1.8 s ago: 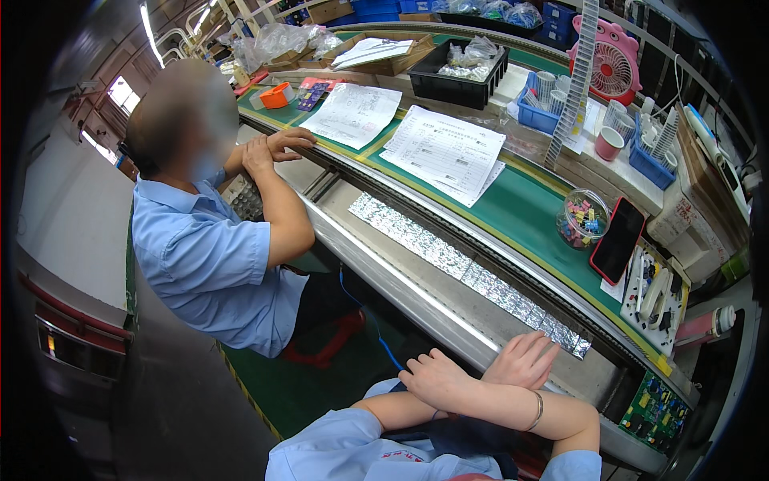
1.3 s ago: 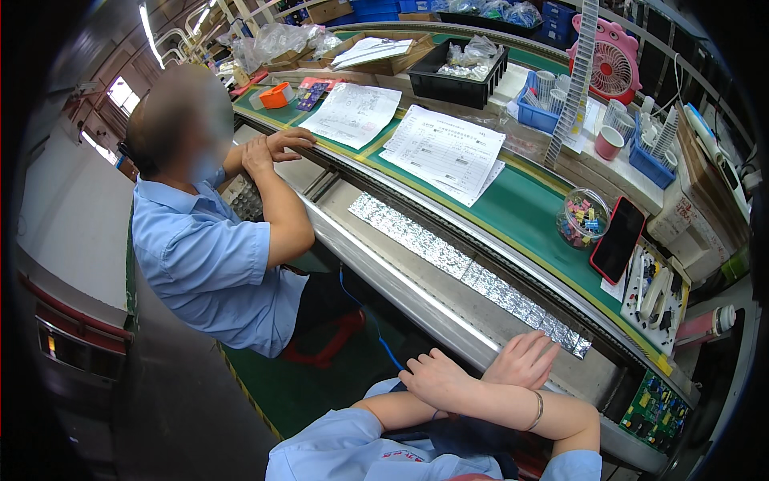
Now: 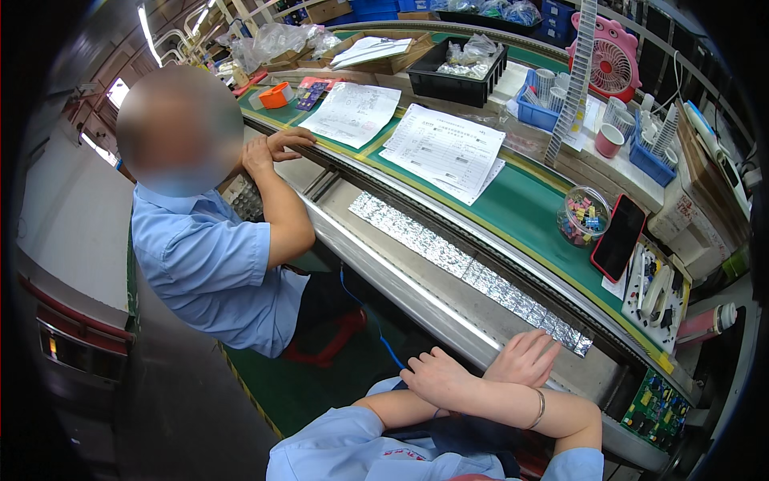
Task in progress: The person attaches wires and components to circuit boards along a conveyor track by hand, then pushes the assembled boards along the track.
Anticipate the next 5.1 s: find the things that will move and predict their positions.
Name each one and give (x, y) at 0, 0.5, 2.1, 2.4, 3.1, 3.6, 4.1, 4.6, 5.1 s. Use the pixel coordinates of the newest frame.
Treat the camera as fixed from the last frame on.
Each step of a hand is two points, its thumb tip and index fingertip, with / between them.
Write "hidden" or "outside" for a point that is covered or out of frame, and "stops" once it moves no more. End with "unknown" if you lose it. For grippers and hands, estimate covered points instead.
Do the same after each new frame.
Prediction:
green circuit board: (656, 410) (656, 410) (656, 410) (656, 410) (668, 419) (684, 434) (689, 443) hidden hidden
right hand: (415, 382)/(415, 376) (416, 382)/(415, 376) (433, 350)/(437, 340) (602, 360)/(614, 346) (634, 393)/(643, 395) (661, 411)/(667, 411) (684, 407)/(688, 403) (638, 311)/(639, 302) (541, 301)/(538, 291)

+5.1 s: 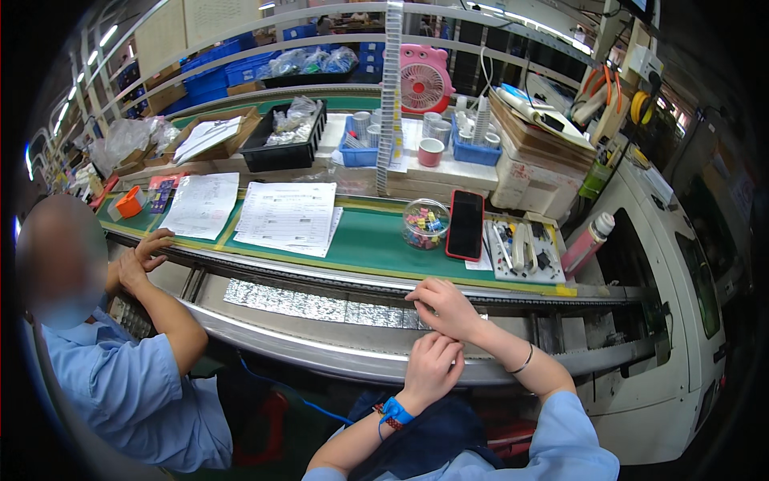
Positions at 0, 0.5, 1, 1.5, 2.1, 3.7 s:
left hand: (460, 354)/(461, 345) (457, 290)/(458, 283) (435, 266)/(437, 259) stops
right hand: (420, 306)/(412, 299) (425, 315)/(423, 302) (433, 303)/(431, 278) (431, 304)/(430, 277) unknown

